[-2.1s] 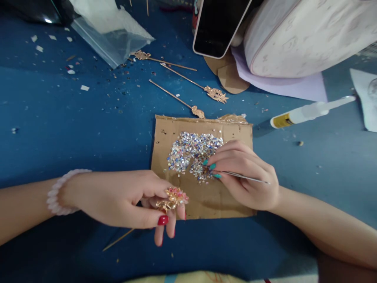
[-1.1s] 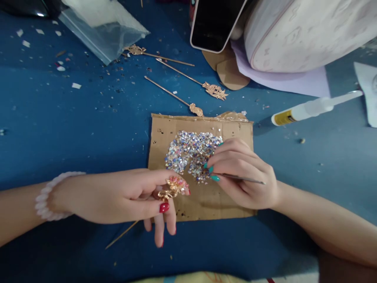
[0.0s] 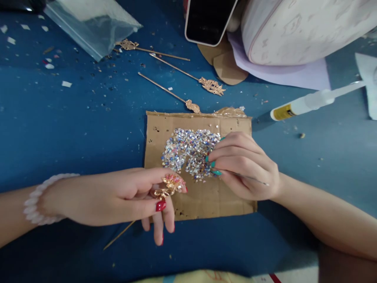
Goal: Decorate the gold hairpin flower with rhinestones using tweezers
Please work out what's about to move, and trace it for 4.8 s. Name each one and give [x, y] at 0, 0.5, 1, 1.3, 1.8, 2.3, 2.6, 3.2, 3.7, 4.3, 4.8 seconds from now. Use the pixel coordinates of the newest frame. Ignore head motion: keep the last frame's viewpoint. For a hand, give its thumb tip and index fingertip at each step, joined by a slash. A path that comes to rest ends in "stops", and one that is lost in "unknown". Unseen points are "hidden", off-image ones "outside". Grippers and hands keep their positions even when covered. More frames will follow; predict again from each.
metal tweezers: [237, 175] [241, 180] [243, 174] [239, 172] [240, 170] [240, 170] [241, 170] [242, 171] [240, 169] [240, 163] [241, 164]
left hand: [180, 212]/[190, 195] [176, 211]/[185, 199] [172, 206]/[187, 196] [171, 202]/[186, 196] [169, 201]/[187, 197] [170, 202]/[187, 199] [169, 202]/[187, 198] [170, 201]/[186, 197] [169, 200]/[187, 197] [171, 202]/[188, 197] [173, 202]/[186, 202]
right hand: [213, 166]/[209, 173] [218, 172]/[212, 180] [217, 165]/[212, 171] [217, 161]/[212, 170] [219, 161]/[213, 170] [218, 160]/[212, 167] [218, 162]/[212, 168] [217, 167]/[211, 168] [211, 165]/[209, 165] [212, 158]/[210, 164] [213, 160]/[212, 165]

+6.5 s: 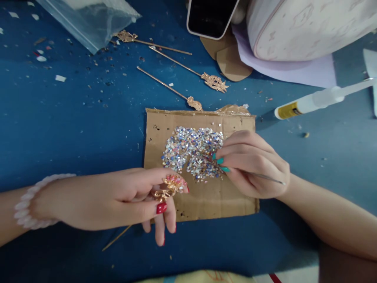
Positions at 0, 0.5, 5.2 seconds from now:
gold hairpin with pink flower: [167, 190] [167, 190] [172, 183]
left hand: [170, 201]/[188, 198] [170, 203]/[187, 199] [184, 207]/[189, 204]

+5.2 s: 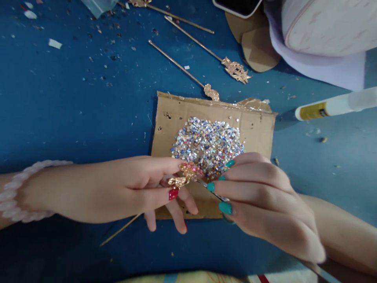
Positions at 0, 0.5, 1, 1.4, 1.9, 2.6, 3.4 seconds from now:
metal tweezers: hidden hidden [298, 201] [291, 141] [276, 129] [271, 122] [278, 123]
left hand: [194, 207]/[197, 204] [193, 201]/[204, 198] [193, 197]/[204, 189] [182, 188]/[198, 180] [187, 189]/[193, 189] [170, 184]/[202, 161] [170, 185]/[201, 162]

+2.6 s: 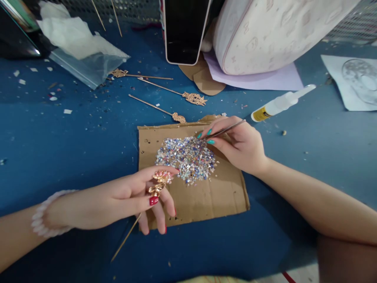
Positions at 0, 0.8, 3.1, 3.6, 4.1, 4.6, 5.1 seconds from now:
metal tweezers: [222, 131] [224, 131] [229, 148] [230, 149] [231, 147] [223, 171] [201, 198]
left hand: [155, 195]/[178, 171] [156, 195]/[179, 171] [160, 198]/[181, 173] [159, 195]/[180, 172] [155, 200]/[179, 173] [165, 197]/[167, 202] [171, 199]/[169, 209]
right hand: [207, 137]/[207, 140] [209, 137]/[207, 140] [207, 157]/[216, 162] [204, 157]/[218, 163] [204, 156]/[216, 158] [207, 170]/[195, 180] [184, 196]/[182, 208]

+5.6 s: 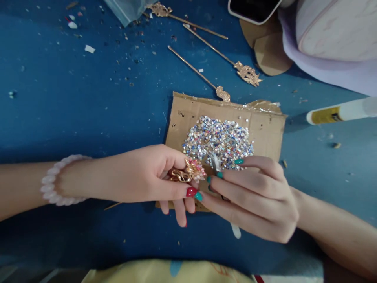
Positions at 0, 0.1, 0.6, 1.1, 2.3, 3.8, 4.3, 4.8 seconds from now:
left hand: [206, 207]/[195, 194] [211, 210]/[193, 198] [206, 204]/[192, 197] [199, 196]/[192, 198] [203, 207]/[191, 189] [202, 203]/[185, 190] [202, 204]/[186, 191] [202, 211]/[187, 190]
right hand: [209, 186]/[197, 194] [210, 185]/[196, 194] [210, 190]/[200, 197] [201, 194]/[205, 201] [207, 191]/[200, 197] [211, 193]/[202, 196] [211, 192]/[202, 198] [201, 196]/[201, 195]

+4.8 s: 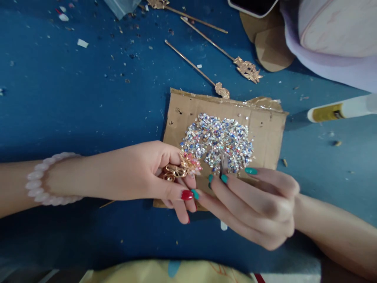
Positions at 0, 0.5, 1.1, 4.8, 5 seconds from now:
left hand: [200, 210]/[185, 189] [197, 200]/[186, 188] [193, 201]/[189, 190] [185, 203]/[181, 202] [184, 200]/[181, 201]
right hand: [199, 195]/[200, 193] [196, 198]/[201, 191] [208, 187]/[201, 190] [214, 192]/[205, 195] unknown

